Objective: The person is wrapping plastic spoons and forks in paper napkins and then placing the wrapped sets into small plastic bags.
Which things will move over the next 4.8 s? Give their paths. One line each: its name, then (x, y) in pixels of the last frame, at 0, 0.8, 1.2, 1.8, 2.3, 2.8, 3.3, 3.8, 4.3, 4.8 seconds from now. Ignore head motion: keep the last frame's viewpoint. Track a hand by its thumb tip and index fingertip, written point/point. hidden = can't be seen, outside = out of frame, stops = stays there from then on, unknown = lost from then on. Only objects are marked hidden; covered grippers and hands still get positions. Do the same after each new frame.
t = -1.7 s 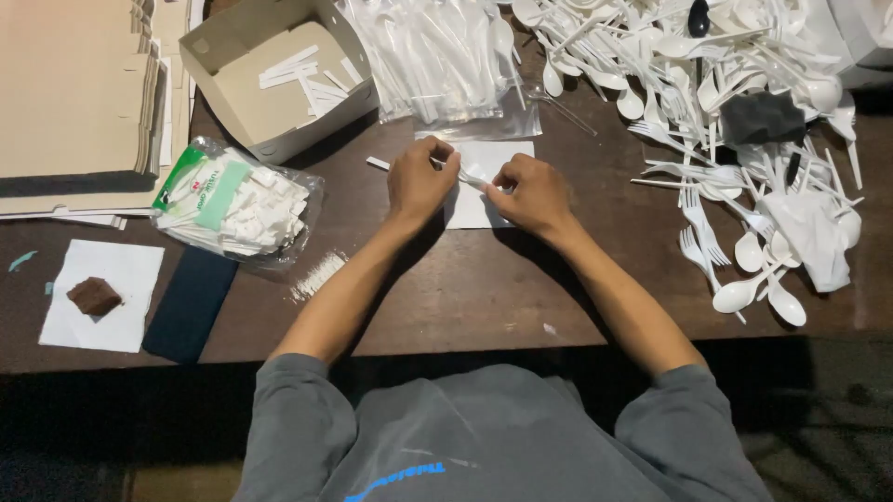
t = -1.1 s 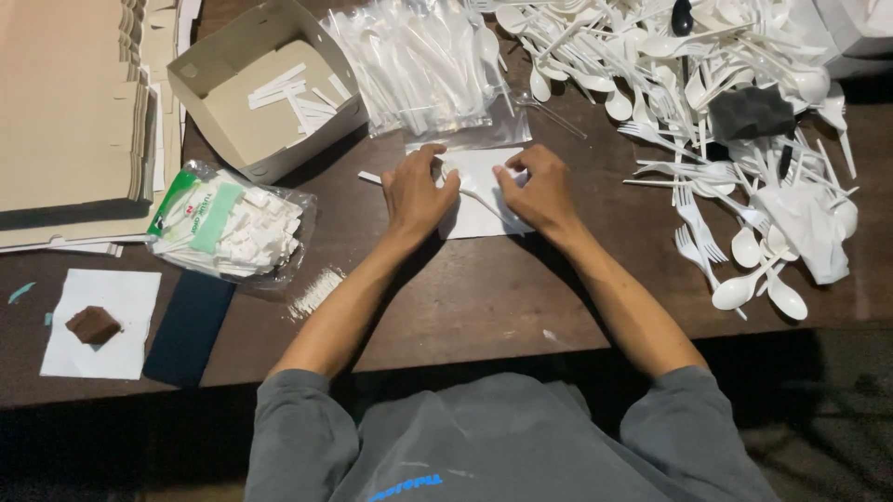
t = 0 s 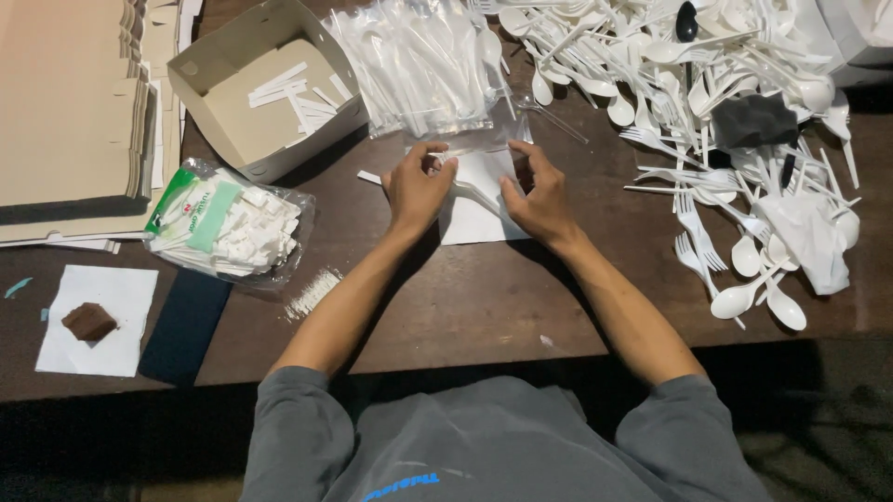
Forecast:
white paper napkin: (480, 198) (472, 205) (466, 207) (467, 210) (469, 209) (475, 212) stops
left hand: (456, 164)/(447, 152) (458, 175)/(447, 156) (457, 177)/(446, 158) (467, 173)/(462, 148) (462, 192)/(469, 182) (463, 194)/(477, 182) (475, 196)/(492, 183) (474, 196)/(486, 186) (464, 199)/(476, 188) (478, 195)/(477, 189)
right hand: (504, 180)/(508, 144) (493, 192)/(489, 193) (476, 213)/(475, 212) (480, 205)/(473, 187) (486, 201)/(485, 196) (490, 199)/(494, 189) (490, 197)/(499, 198) (488, 199)/(496, 196) (481, 206)/(490, 198) (489, 201)/(491, 198)

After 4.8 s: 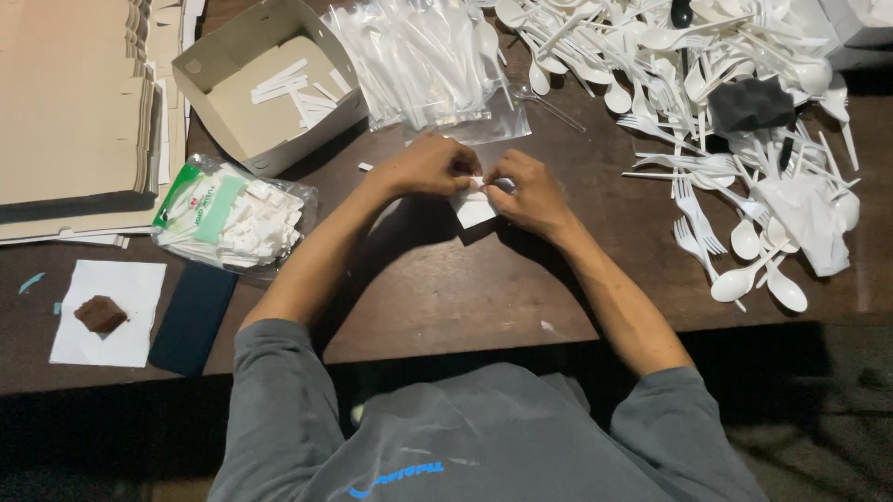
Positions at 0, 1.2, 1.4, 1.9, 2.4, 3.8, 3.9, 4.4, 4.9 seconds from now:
white paper napkin: (473, 204) (483, 190) (481, 191) (475, 184) (485, 179) (458, 178) stops
left hand: (477, 182)/(476, 177) (484, 175)/(482, 174) (482, 177)/(489, 165) (472, 184)/(472, 179) (481, 190)/(479, 172) (426, 129)/(425, 129) (405, 130)/(398, 120) (394, 137)/(388, 129) (417, 142)/(407, 138)
right hand: (488, 188)/(489, 185) (494, 184)/(488, 177) (494, 181)/(487, 177) (494, 177)/(488, 170) (492, 175)/(496, 172) (488, 182)/(493, 177) (490, 175)/(494, 172) (495, 149)/(500, 144) (481, 131)/(481, 117)

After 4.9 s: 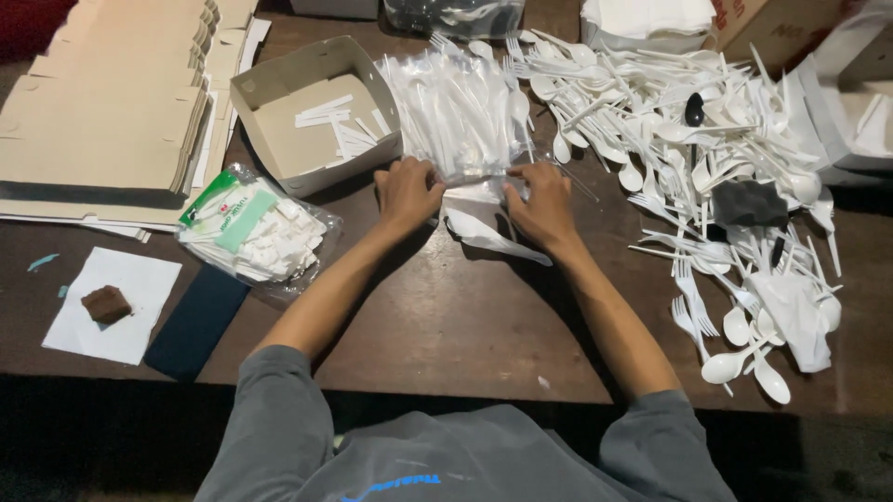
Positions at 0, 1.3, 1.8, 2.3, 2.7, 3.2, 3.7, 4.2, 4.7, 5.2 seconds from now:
white paper napkin: (486, 234) (486, 234) (486, 234) (486, 234) (486, 234) (493, 248) (477, 246) (474, 243) (471, 244) (469, 250)
white plastic spoon and fork pair: (491, 237) (491, 237) (491, 237) (491, 237) (491, 237) (480, 234) (472, 233) (470, 230) (467, 236) (464, 242)
small clear plastic bag: (479, 188) (481, 165) (482, 156) (475, 162) (469, 155) (445, 156) (448, 156) (447, 157) (456, 173) (450, 169)
left hand: (443, 188)/(434, 184) (470, 171)/(473, 155) (464, 184)/(469, 171) (469, 170)/(475, 136) (458, 155)/(443, 140) (452, 150)/(441, 137) (453, 150)/(442, 137) (454, 151)/(440, 136) (470, 167)/(459, 150) (462, 166)/(459, 139)
right hand: (504, 189)/(506, 176) (512, 131)/(506, 149) (543, 118)/(533, 131) (517, 129)/(511, 140) (500, 166)/(496, 157) (493, 235)/(492, 229) (485, 240)/(481, 233) (484, 240)/(481, 233) (484, 241)/(479, 230) (479, 252)/(475, 242)

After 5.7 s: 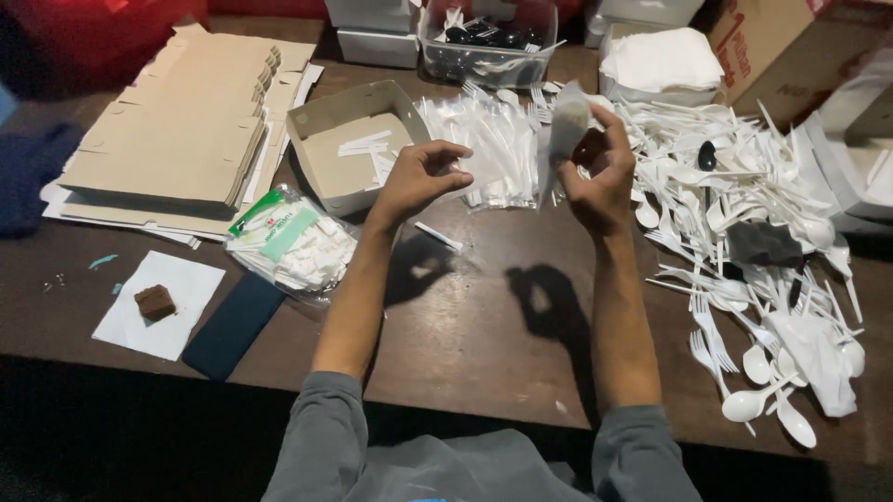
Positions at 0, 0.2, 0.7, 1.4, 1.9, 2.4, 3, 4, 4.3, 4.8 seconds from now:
white paper napkin: (565, 132) (570, 101) (573, 111) (525, 122) (509, 147) (498, 157) (487, 182) (485, 179) (470, 192) (393, 241)
white plastic spoon and fork pair: (567, 128) (572, 99) (576, 110) (528, 119) (514, 141) (502, 151) (489, 177) (486, 177) (472, 188) (393, 241)
small clear plastic bag: (467, 181) (459, 178) (466, 190) (463, 204) (480, 198) (481, 197) (485, 197) (485, 194) (467, 209) (395, 253)
white paper-wrapped toothpick: (438, 236) (438, 236) (438, 236) (438, 236) (438, 236) (438, 236) (438, 236) (438, 236) (438, 236) (446, 213)
left hand: (476, 186)/(470, 156) (467, 181)/(465, 158) (470, 190)/(469, 164) (487, 174)/(476, 145) (497, 193)/(497, 158) (492, 190)/(485, 137) (491, 182)/(481, 131) (496, 200)/(490, 167) (482, 208)/(478, 197) (404, 246)/(397, 228)
right hand: (555, 161)/(580, 100) (554, 116)/(627, 73) (560, 122)/(638, 93) (512, 137)/(584, 83) (500, 155)/(521, 133) (488, 171)/(507, 142) (493, 161)/(496, 158) (506, 148)/(508, 149) (512, 150)/(518, 148) (415, 241)/(429, 238)

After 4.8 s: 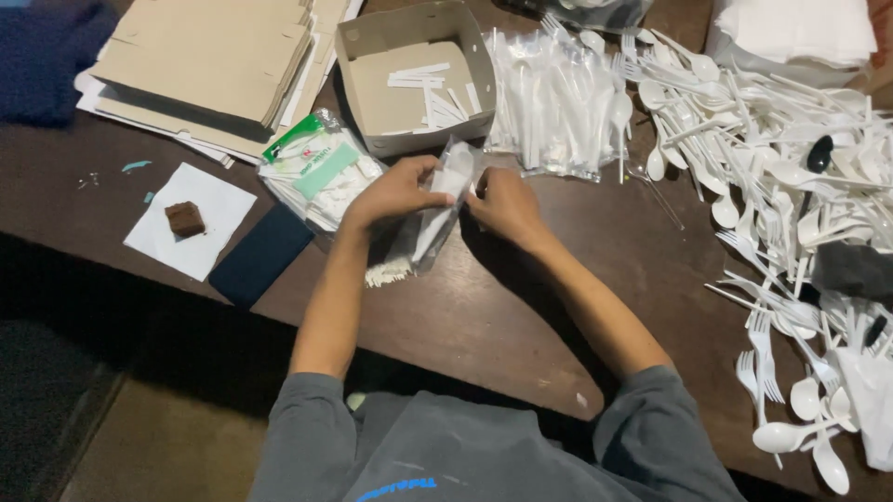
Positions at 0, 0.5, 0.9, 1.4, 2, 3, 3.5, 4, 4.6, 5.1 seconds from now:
white paper napkin: (444, 195) (456, 190) (562, 157) (623, 167) (612, 151) (613, 152) (589, 120) (524, 153) (529, 104) (539, 116)
white plastic spoon and fork pair: (444, 195) (455, 189) (567, 155) (629, 165) (616, 150) (616, 149) (591, 117) (526, 150) (528, 99) hidden
small clear plastic bag: (441, 206) (450, 201) (550, 169) (602, 177) (597, 161) (614, 163) (591, 127) (525, 162) (529, 111) (538, 123)
white paper-wrapped toothpick: (528, 176) (516, 151) (718, 86) (818, 104) (732, 103) hidden hidden hidden hidden hidden
left hand: (453, 201)/(448, 179) (459, 196)/(463, 167) (565, 169)/(580, 137) (623, 180)/(641, 148) (625, 163)/(640, 124) (634, 124)/(627, 117) (588, 67)/(580, 77) (520, 103)/(508, 95) (514, 154)/(497, 104) (535, 145)/(529, 108)
right hand: (465, 196)/(480, 195) (518, 133)/(522, 88) (700, 87)/(710, 79) (735, 104)/(745, 97) (681, 101)/(661, 105) (643, 110)/(642, 118) (583, 142)/(600, 151) (532, 183)/(549, 157) (554, 118)/(555, 111) (548, 124)/(564, 88)

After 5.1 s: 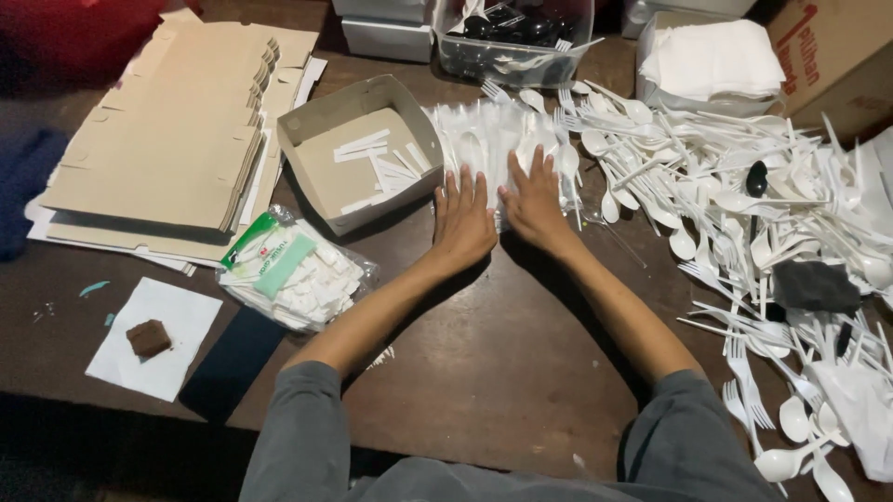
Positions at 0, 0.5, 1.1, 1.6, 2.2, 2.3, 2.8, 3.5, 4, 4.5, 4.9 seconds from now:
bunch of white paper strips: (382, 160) (382, 160) (382, 160) (382, 160) (372, 163) (369, 164) (389, 203) (375, 203) (432, 217) stops
left hand: (491, 212)/(480, 176) (483, 210)/(481, 165) (383, 187)/(394, 175) (354, 246)/(366, 224) (356, 247)/(360, 227) (358, 247)/(359, 227) (359, 245)/(358, 222) (369, 244)/(360, 217) (439, 206)/(450, 189) (698, 333)/(696, 316) (717, 322)/(721, 319)
right hand: (500, 191)/(510, 155) (493, 187)/(510, 152) (497, 206)/(508, 195) (382, 176)/(383, 164) (382, 202)/(378, 197) (376, 187)/(369, 165) (378, 201)/(377, 199) (376, 192)/(374, 178) (580, 208)/(576, 209) (823, 368)/(831, 364) (796, 380)/(805, 374)

